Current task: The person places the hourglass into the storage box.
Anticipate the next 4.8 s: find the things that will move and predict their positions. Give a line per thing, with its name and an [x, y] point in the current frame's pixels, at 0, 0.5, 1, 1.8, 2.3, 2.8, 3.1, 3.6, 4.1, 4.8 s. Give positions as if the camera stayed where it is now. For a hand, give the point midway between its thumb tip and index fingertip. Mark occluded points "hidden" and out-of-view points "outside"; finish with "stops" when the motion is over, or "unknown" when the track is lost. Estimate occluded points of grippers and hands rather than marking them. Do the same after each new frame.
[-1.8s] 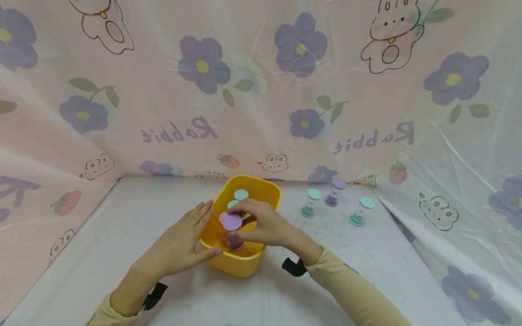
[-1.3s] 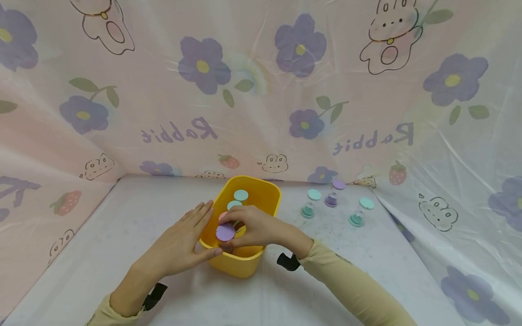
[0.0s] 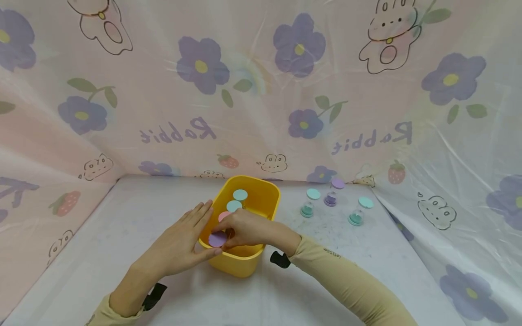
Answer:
right hand: [218, 244] [222, 241] [232, 223] [295, 178] [316, 181] [316, 190] [314, 194] [314, 195] [315, 195] [313, 191]

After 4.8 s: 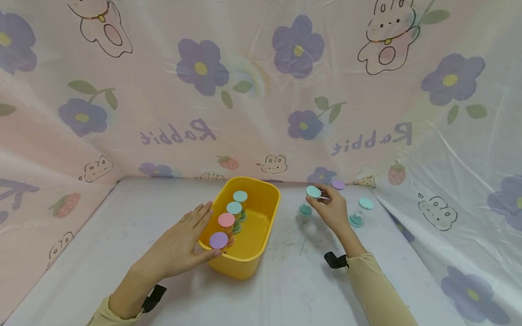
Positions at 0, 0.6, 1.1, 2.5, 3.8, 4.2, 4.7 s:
teal hourglass: [309, 201] [304, 193] [294, 187] [256, 197] [254, 210] stops
right hand: [313, 192] [308, 184] [298, 176] [256, 189] [256, 204] stops

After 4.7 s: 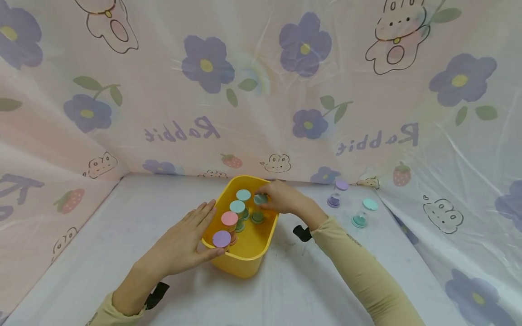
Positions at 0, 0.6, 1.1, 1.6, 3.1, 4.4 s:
right hand: [258, 202] [261, 202] [286, 193] [328, 192] [373, 204] [368, 203]

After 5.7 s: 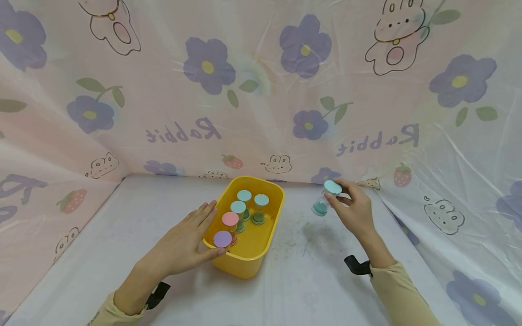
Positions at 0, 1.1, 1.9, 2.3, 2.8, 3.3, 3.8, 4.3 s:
teal hourglass: [326, 198] [286, 192] [261, 203] [258, 208] [256, 217] [254, 220] stops
right hand: [333, 190] [290, 181] [262, 194] [257, 202] [256, 211] [254, 216] stops

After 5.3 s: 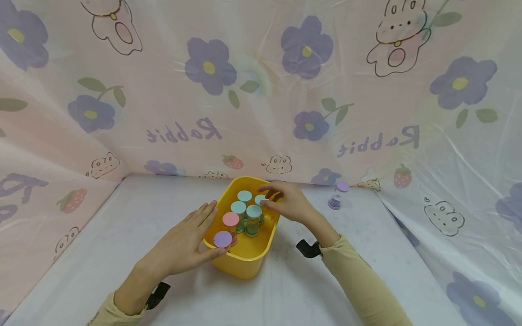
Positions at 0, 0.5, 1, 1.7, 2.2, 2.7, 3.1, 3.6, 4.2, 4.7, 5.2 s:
purple hourglass: [338, 196] [338, 196] [338, 196] [338, 196] [338, 196] [338, 196] [338, 196] [335, 196] [329, 194] [321, 191] [312, 190]
right hand: [261, 198] [291, 181] [326, 177] [347, 180] [346, 184] [346, 188] [346, 188] [344, 189] [338, 185] [330, 182] [319, 181]

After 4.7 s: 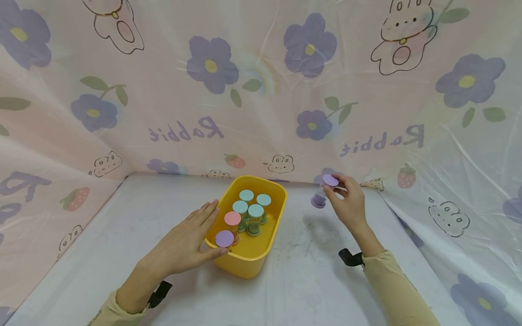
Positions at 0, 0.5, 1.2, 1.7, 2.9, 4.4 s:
purple hourglass: [324, 191] [314, 190] [292, 196] [270, 206] [253, 224] hidden
right hand: [332, 182] [322, 180] [297, 186] [273, 195] [252, 218] unknown

